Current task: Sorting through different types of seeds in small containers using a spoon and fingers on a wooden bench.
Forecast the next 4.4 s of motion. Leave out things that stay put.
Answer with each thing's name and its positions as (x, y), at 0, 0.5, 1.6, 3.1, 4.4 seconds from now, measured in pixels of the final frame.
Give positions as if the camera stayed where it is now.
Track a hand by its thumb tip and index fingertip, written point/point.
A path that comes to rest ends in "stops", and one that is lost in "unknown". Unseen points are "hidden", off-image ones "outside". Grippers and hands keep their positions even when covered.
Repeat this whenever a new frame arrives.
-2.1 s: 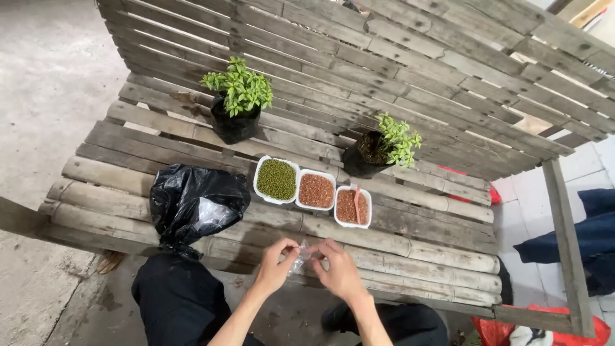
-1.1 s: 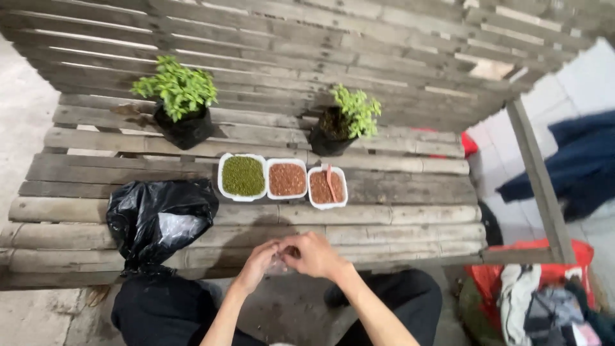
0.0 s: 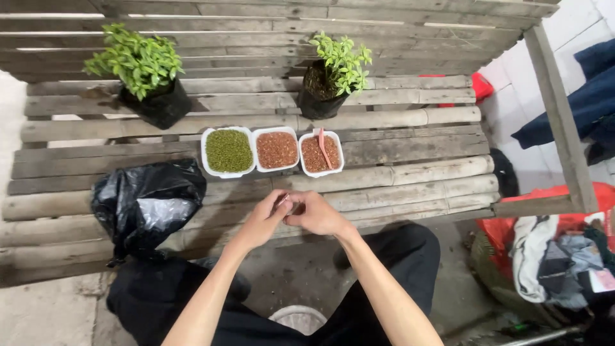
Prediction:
small clear plastic bag: (284, 205) (276, 193) (287, 168) (300, 157) (294, 149)
pink plastic spoon: (324, 148) (326, 156) (331, 153) (337, 152) (348, 145)
left hand: (289, 203)/(292, 195) (285, 194)/(284, 194) (297, 167)/(295, 167) (308, 156)/(302, 151) (299, 138)/(305, 136)
right hand: (287, 221)/(283, 215) (328, 170)/(329, 163) (339, 158)/(343, 159) (340, 146)/(340, 144) (355, 138)/(353, 136)

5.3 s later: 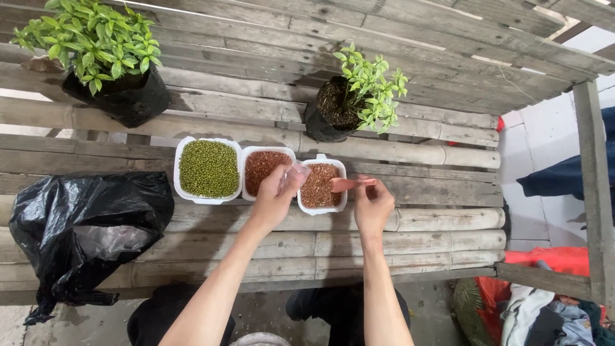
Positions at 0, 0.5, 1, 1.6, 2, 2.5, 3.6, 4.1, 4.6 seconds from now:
small clear plastic bag: (294, 178) (307, 198) (302, 181) (298, 181) (308, 192) (291, 173) (303, 180) (309, 183) (305, 180)
pink plastic spoon: (350, 184) (336, 187) (357, 182) (347, 186) (343, 180) (367, 176) (339, 192) (359, 180) (354, 177)
left hand: (304, 172)/(305, 171) (319, 195)/(316, 190) (315, 179)/(317, 172) (305, 176)/(310, 177) (317, 189)/(317, 189) (280, 159)/(306, 153) (310, 176)/(310, 170) (319, 182)/(317, 174) (314, 180)/(312, 173)
right hand: (360, 181)/(358, 176) (341, 187)/(340, 189) (372, 179)/(365, 181) (361, 183)/(358, 180) (357, 178)/(353, 182) (382, 180)/(378, 182) (346, 192)/(345, 191) (374, 179)/(368, 178) (369, 181)/(365, 179)

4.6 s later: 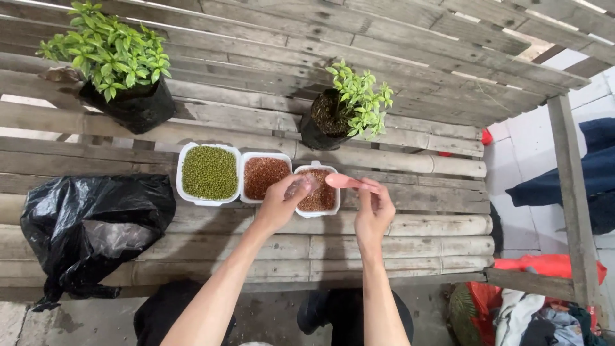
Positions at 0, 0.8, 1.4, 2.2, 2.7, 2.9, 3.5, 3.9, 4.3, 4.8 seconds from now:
small clear plastic bag: (303, 186) (296, 183) (301, 190) (300, 187) (294, 181) (289, 178) (292, 179) (301, 188) (299, 188) (299, 180)
pink plastic spoon: (349, 183) (339, 197) (349, 186) (348, 186) (346, 186) (345, 187) (337, 193) (351, 184) (331, 183) (338, 189)
left hand: (312, 186)/(310, 180) (306, 184)/(305, 176) (312, 190)/(310, 182) (300, 180)/(308, 174) (293, 172)/(297, 170) (286, 166)/(291, 165) (295, 172)/(293, 166) (307, 186)/(303, 178) (310, 185)/(309, 178) (305, 176)/(305, 169)
right hand: (362, 186)/(359, 184) (346, 194)/(342, 191) (364, 186)/(360, 180) (362, 184)/(359, 180) (356, 187)/(354, 182) (355, 186)/(353, 182) (350, 189)/(344, 188) (368, 185)/(362, 179) (344, 185)/(339, 180) (347, 186)/(345, 189)

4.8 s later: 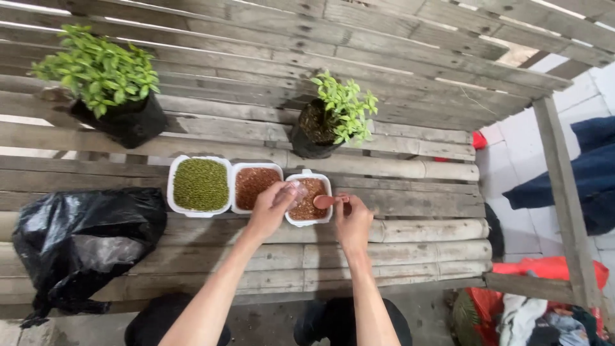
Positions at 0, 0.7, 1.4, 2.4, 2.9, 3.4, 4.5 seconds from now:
small clear plastic bag: (291, 194) (290, 196) (289, 205) (261, 191) (283, 198) (290, 200) (271, 199)
pink plastic spoon: (330, 201) (327, 203) (315, 200) (333, 196) (330, 204) (334, 196) (339, 195)
left hand: (297, 190)/(298, 183) (294, 190)/(295, 185) (301, 198)/(302, 197) (248, 178)/(265, 173) (280, 186)/(288, 185) (295, 200)/(296, 195) (264, 185)/(279, 177)
right hand: (338, 198)/(337, 201) (336, 204)/(333, 202) (322, 202)/(320, 199) (341, 197)/(339, 193) (339, 201)/(336, 198) (345, 198)/(343, 193) (348, 196)/(347, 191)

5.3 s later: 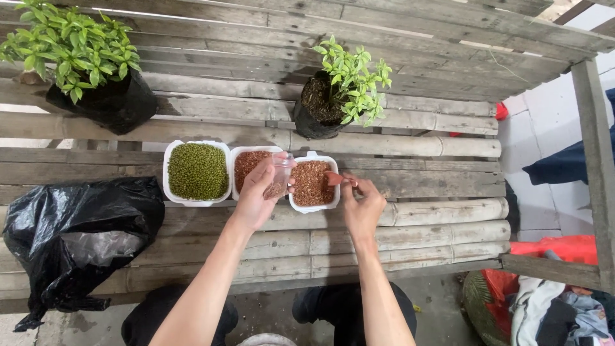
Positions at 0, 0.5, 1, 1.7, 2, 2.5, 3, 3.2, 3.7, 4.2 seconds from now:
small clear plastic bag: (279, 175) (293, 175) (295, 176) (272, 173) (283, 178) (282, 183) (284, 180) (287, 178) (292, 177) (295, 181)
pink plastic spoon: (339, 179) (344, 180) (330, 172) (354, 175) (351, 176) (348, 180) (339, 188) (336, 187) (345, 183) (341, 175)
left hand: (272, 165)/(285, 153) (296, 172)/(298, 164) (306, 177)/(304, 166) (257, 155)/(282, 144) (281, 172)/(294, 157) (277, 167)/(290, 158) (278, 163)/(295, 154) (283, 163)/(295, 157) (293, 169)/(295, 165) (300, 178)/(303, 173)
right hand: (346, 182)/(343, 176) (359, 180)/(353, 175) (344, 178)/(341, 180) (369, 177)/(366, 172) (367, 177)/(363, 171) (359, 180)/(357, 174) (349, 185)/(342, 180) (345, 184)/(339, 179) (360, 179)/(353, 173) (356, 176)/(354, 169)

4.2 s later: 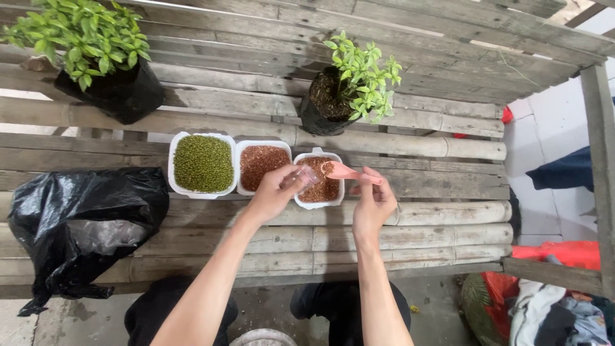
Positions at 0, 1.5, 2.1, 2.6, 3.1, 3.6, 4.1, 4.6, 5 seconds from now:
small clear plastic bag: (302, 178) (285, 171) (287, 168) (300, 172) (305, 174) (306, 176) (294, 166) (295, 169) (299, 168)
pink plastic spoon: (348, 173) (346, 177) (347, 181) (350, 175) (335, 169) (330, 171) (339, 161) (351, 180) (340, 184)
left hand: (307, 175)/(309, 170) (280, 156)/(292, 150) (282, 155)/(293, 155) (305, 168)/(304, 160) (319, 173)/(322, 168) (313, 169)/(318, 169) (297, 159)/(304, 154) (290, 150)/(304, 146) (301, 155)/(308, 156)
right hand: (364, 175)/(362, 168) (349, 182)/(347, 175) (358, 178)/(354, 172) (369, 176)/(365, 168) (347, 177)/(343, 172) (338, 176)/(339, 164) (348, 175)/(349, 168) (358, 179)/(356, 177) (347, 184)/(345, 181)

